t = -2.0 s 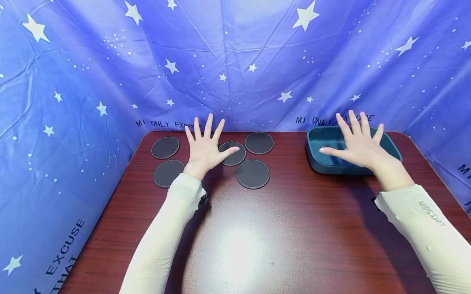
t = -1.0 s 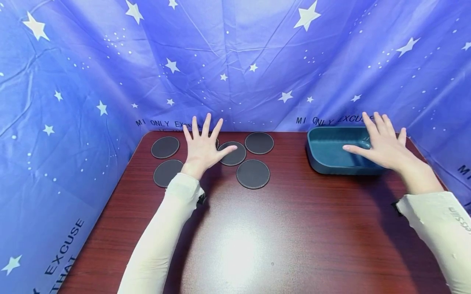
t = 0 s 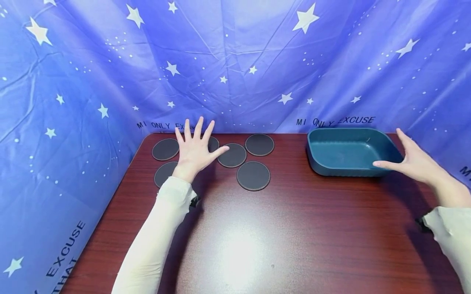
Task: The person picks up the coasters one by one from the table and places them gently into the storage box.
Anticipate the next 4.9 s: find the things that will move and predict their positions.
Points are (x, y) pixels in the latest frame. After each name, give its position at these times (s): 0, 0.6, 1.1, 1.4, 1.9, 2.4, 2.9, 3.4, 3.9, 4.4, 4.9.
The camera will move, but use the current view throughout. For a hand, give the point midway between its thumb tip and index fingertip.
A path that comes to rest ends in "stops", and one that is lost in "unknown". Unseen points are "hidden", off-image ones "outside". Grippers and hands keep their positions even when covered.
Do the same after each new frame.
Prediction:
round black coaster: (169, 176) (169, 176) (169, 176) (169, 176) (169, 176) (171, 176) (173, 176) (174, 176) (174, 175) (180, 171) (183, 171)
right hand: (393, 144) (394, 150) (394, 152) (394, 152) (391, 153) (389, 153) (388, 154) unknown

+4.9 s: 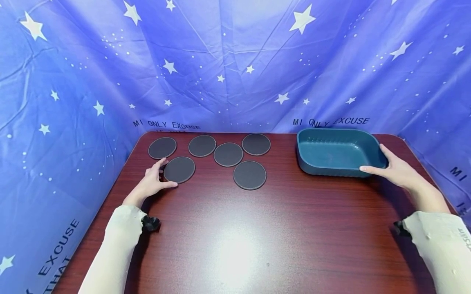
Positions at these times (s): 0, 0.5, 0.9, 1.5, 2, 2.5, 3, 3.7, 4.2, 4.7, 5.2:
round black coaster: (179, 170) (183, 169) (194, 166) (197, 166) (195, 165) (196, 166) (199, 162) (212, 157) (216, 156) (220, 155) (229, 151)
left hand: (173, 171) (181, 168) (184, 169) (194, 168) (189, 166) (187, 163) (189, 160) (202, 154) (206, 153) (210, 152) (218, 148)

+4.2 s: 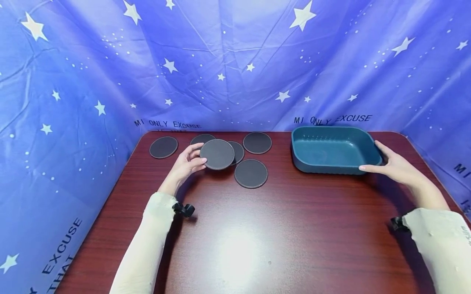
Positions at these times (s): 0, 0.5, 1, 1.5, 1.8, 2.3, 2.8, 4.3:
round black coaster: (217, 154) (221, 153) (230, 150) (242, 148) (248, 147) (256, 148) (267, 149) (291, 147)
left hand: (207, 152) (211, 151) (219, 147) (231, 145) (237, 145) (246, 144) (257, 145) (283, 142)

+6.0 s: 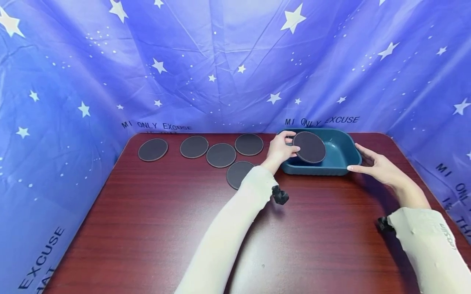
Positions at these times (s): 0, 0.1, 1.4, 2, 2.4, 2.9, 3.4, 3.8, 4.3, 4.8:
round black coaster: (308, 147) (311, 148) (316, 156) (318, 156) stops
left hand: (302, 141) (304, 141) (311, 148) (315, 149) (316, 152) (320, 145) (321, 140) (318, 138) (299, 134) (262, 126)

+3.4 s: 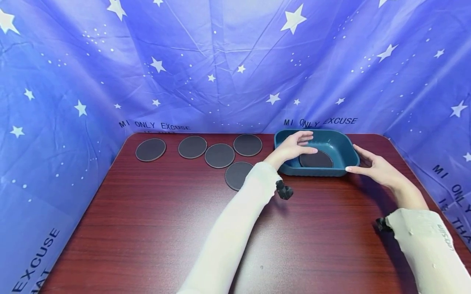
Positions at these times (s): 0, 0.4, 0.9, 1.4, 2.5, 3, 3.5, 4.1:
left hand: (320, 141) (317, 139) (298, 135) (261, 126) (160, 126) (143, 136) (139, 142) (144, 148)

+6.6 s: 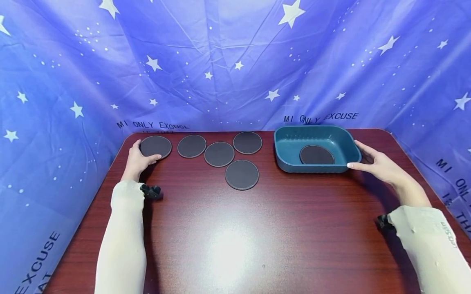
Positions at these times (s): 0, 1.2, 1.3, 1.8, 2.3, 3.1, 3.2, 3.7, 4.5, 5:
round black coaster: (155, 147) (160, 142) (162, 142) (170, 139) (178, 137) (199, 138) (203, 137) (226, 134) (254, 131) (272, 130)
left hand: (150, 148) (153, 144) (155, 143) (162, 140) (172, 139) (193, 138) (197, 137) (220, 133) (250, 128) (268, 126)

